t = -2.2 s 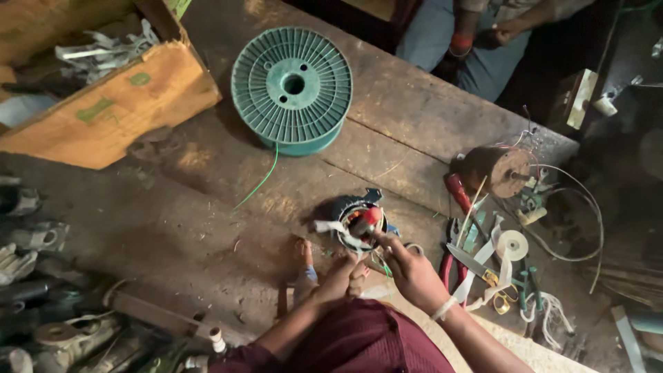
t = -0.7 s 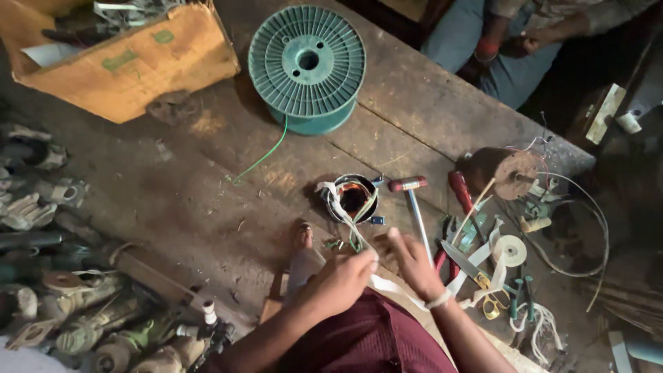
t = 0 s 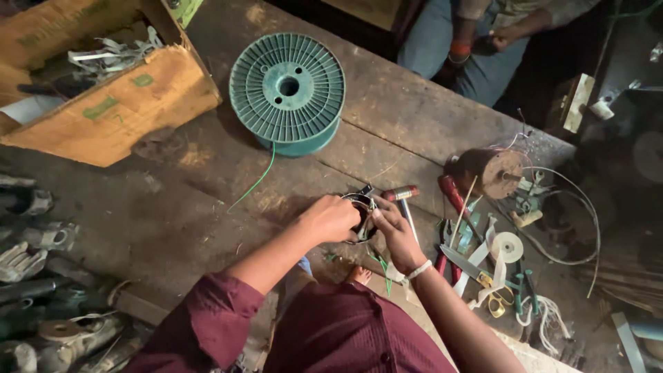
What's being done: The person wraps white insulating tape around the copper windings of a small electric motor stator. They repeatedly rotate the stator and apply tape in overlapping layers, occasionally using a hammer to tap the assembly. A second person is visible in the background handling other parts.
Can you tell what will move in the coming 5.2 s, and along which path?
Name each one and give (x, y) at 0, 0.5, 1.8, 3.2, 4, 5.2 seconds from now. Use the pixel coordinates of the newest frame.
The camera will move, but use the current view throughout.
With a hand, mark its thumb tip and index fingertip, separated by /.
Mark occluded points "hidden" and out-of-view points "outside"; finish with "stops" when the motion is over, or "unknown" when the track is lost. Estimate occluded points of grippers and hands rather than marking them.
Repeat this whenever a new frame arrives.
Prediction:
strip of white insulating tape: (394, 274) (370, 279) (365, 263) (394, 249) (430, 231) (401, 268)
left hand: (346, 230)/(345, 224) (348, 230)/(342, 220) (346, 244)/(353, 232) (360, 225)/(357, 220) (359, 230)/(356, 226) (353, 229)/(356, 224)
right hand: (376, 213)/(366, 223) (378, 214)/(368, 213) (367, 265)/(368, 249) (386, 255)/(382, 247) (477, 214)/(470, 200) (472, 236)/(463, 225)

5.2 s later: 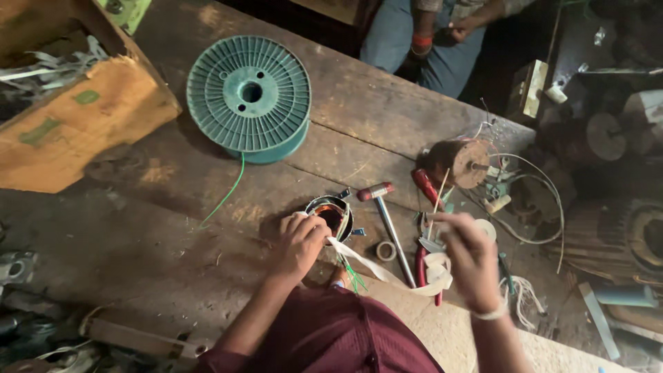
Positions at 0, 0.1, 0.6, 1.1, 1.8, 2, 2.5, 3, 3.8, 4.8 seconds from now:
small motor stator with copper windings: (329, 219) (329, 219) (329, 219) (327, 217) (328, 219) (327, 219) (329, 220) (328, 217) (338, 228) (349, 237)
strip of white insulating tape: (378, 270) (373, 269) (393, 267) (368, 273) (372, 274) (367, 274) (371, 280) (340, 251) (355, 270) (354, 279)
left hand: (327, 237)/(330, 232) (327, 239)/(331, 234) (327, 237)/(328, 234) (325, 237)/(325, 231) (325, 238)/(325, 232) (324, 238)/(323, 233) (324, 240)/(327, 234) (325, 238)/(330, 232) (334, 252)/(333, 238) (347, 273)/(344, 270)
right hand: (443, 233)/(433, 223) (403, 218)/(400, 214) (493, 254)/(497, 253) (426, 268)/(435, 265) (426, 280)/(446, 272) (418, 319)/(429, 327) (396, 229)/(382, 235) (342, 242)/(342, 223) (373, 258)/(367, 241) (369, 275)/(363, 257)

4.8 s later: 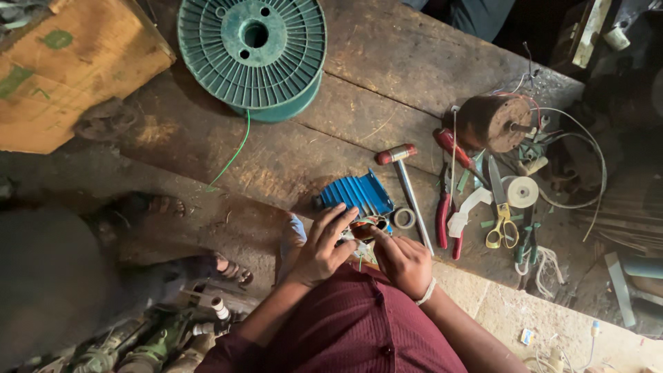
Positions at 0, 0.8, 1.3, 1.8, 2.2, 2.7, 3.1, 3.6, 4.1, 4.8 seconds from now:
small motor stator with copper windings: (357, 205) (357, 207) (341, 196) (326, 187) (326, 190) (331, 189) (336, 189) (336, 193) stops
strip of white insulating tape: (363, 249) (362, 253) (354, 230) (352, 219) (355, 220) (343, 206) (350, 223) (407, 265) (400, 253) (346, 215)
left hand: (355, 242)/(352, 239) (355, 242)/(351, 238) (339, 215)/(337, 211) (339, 208)/(328, 201) (335, 207)/(326, 196) (334, 204)/(328, 196) (335, 206)/(334, 199) (340, 206)/(332, 200) (344, 202)/(341, 191) (328, 211)/(332, 198)
right hand: (378, 244)/(373, 227) (374, 250)/(368, 233) (360, 216)/(349, 196) (332, 193)/(325, 182) (338, 195)/(336, 189) (336, 224)/(334, 210) (361, 224)/(351, 224) (495, 303)/(482, 303) (436, 228)/(435, 217) (347, 215)/(363, 204)

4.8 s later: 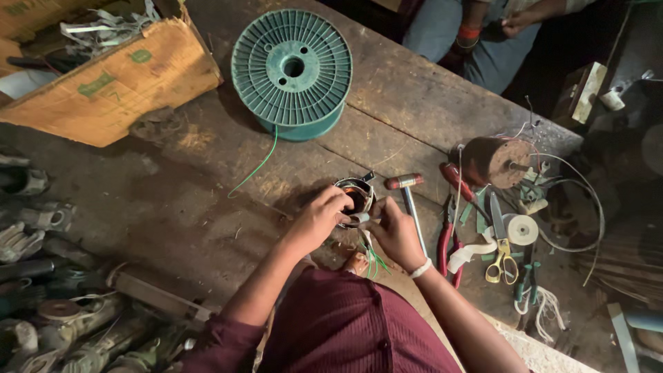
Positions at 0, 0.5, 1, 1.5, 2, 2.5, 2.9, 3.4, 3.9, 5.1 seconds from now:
strip of white insulating tape: (362, 223) (354, 247) (365, 239) (386, 260) (371, 246) (370, 249) (364, 259) (373, 263) (376, 234) (452, 200)
left hand: (346, 216)/(351, 203) (347, 218)/(345, 218) (354, 224)/(347, 221) (356, 222)/(353, 216) (352, 230)/(352, 223) (347, 235)/(353, 228) (362, 256)/(355, 244) (366, 270)/(367, 262) (349, 221)/(350, 217) (355, 225)/(350, 223)
right hand: (362, 224)/(378, 215) (362, 207)/(361, 196) (370, 237)/(375, 234) (408, 262)/(405, 267) (389, 246)/(390, 255) (380, 274)/(391, 271) (385, 297)/(387, 289) (368, 256)/(363, 242) (368, 228)/(368, 215) (577, 220)/(549, 190)

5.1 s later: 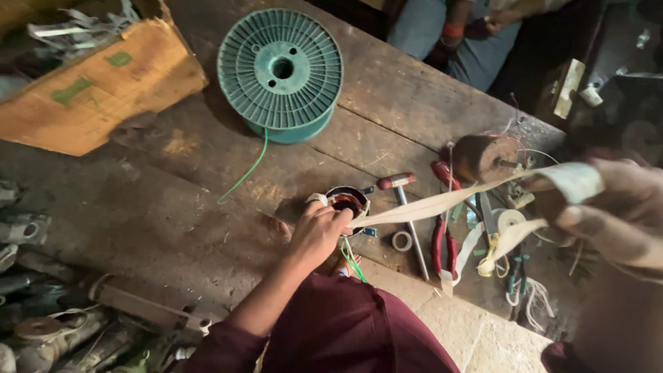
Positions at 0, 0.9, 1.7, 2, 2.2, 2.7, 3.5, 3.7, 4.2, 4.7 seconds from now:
strip of white insulating tape: (445, 201) (388, 276) (384, 274) (387, 250) (357, 242) (350, 240) (366, 239) (366, 243) (365, 249) (363, 248)
right hand: (566, 220)/(539, 190) (443, 254)/(428, 235) (425, 272)/(424, 261) (407, 231)/(400, 212) (377, 219)/(368, 192) (364, 237)/(355, 212) (390, 241)/(385, 222) (390, 242)/(384, 223) (381, 245)/(374, 224) (380, 245)/(374, 227)

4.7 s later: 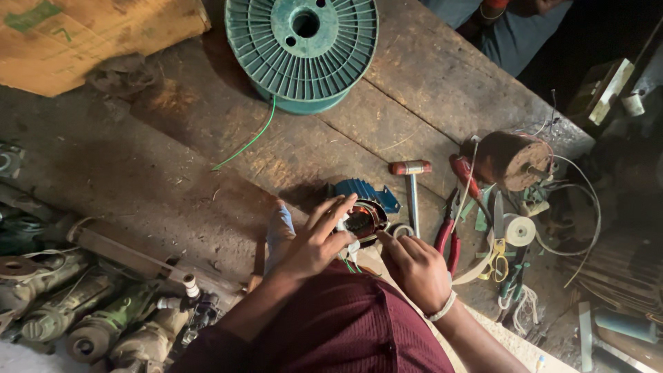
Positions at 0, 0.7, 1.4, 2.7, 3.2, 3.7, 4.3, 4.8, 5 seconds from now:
strip of white insulating tape: (365, 254) (365, 241) (380, 211) (373, 223) (371, 267) (378, 272) (358, 237) (363, 281) (349, 274)
left hand: (351, 237)/(350, 234) (350, 227)/(352, 222) (355, 224)/(358, 218) (357, 224)/(356, 214) (360, 221)/(358, 210) (366, 224)/(362, 218) (353, 232)/(359, 215) (361, 229)/(351, 221) (362, 232)/(351, 223)
right hand: (384, 253)/(381, 234) (354, 217)/(345, 200) (373, 238)/(376, 224) (367, 253)/(371, 247) (364, 294)/(361, 287) (407, 293)/(418, 280) (358, 249)/(368, 253) (362, 313)/(375, 305) (331, 306)/(332, 302)

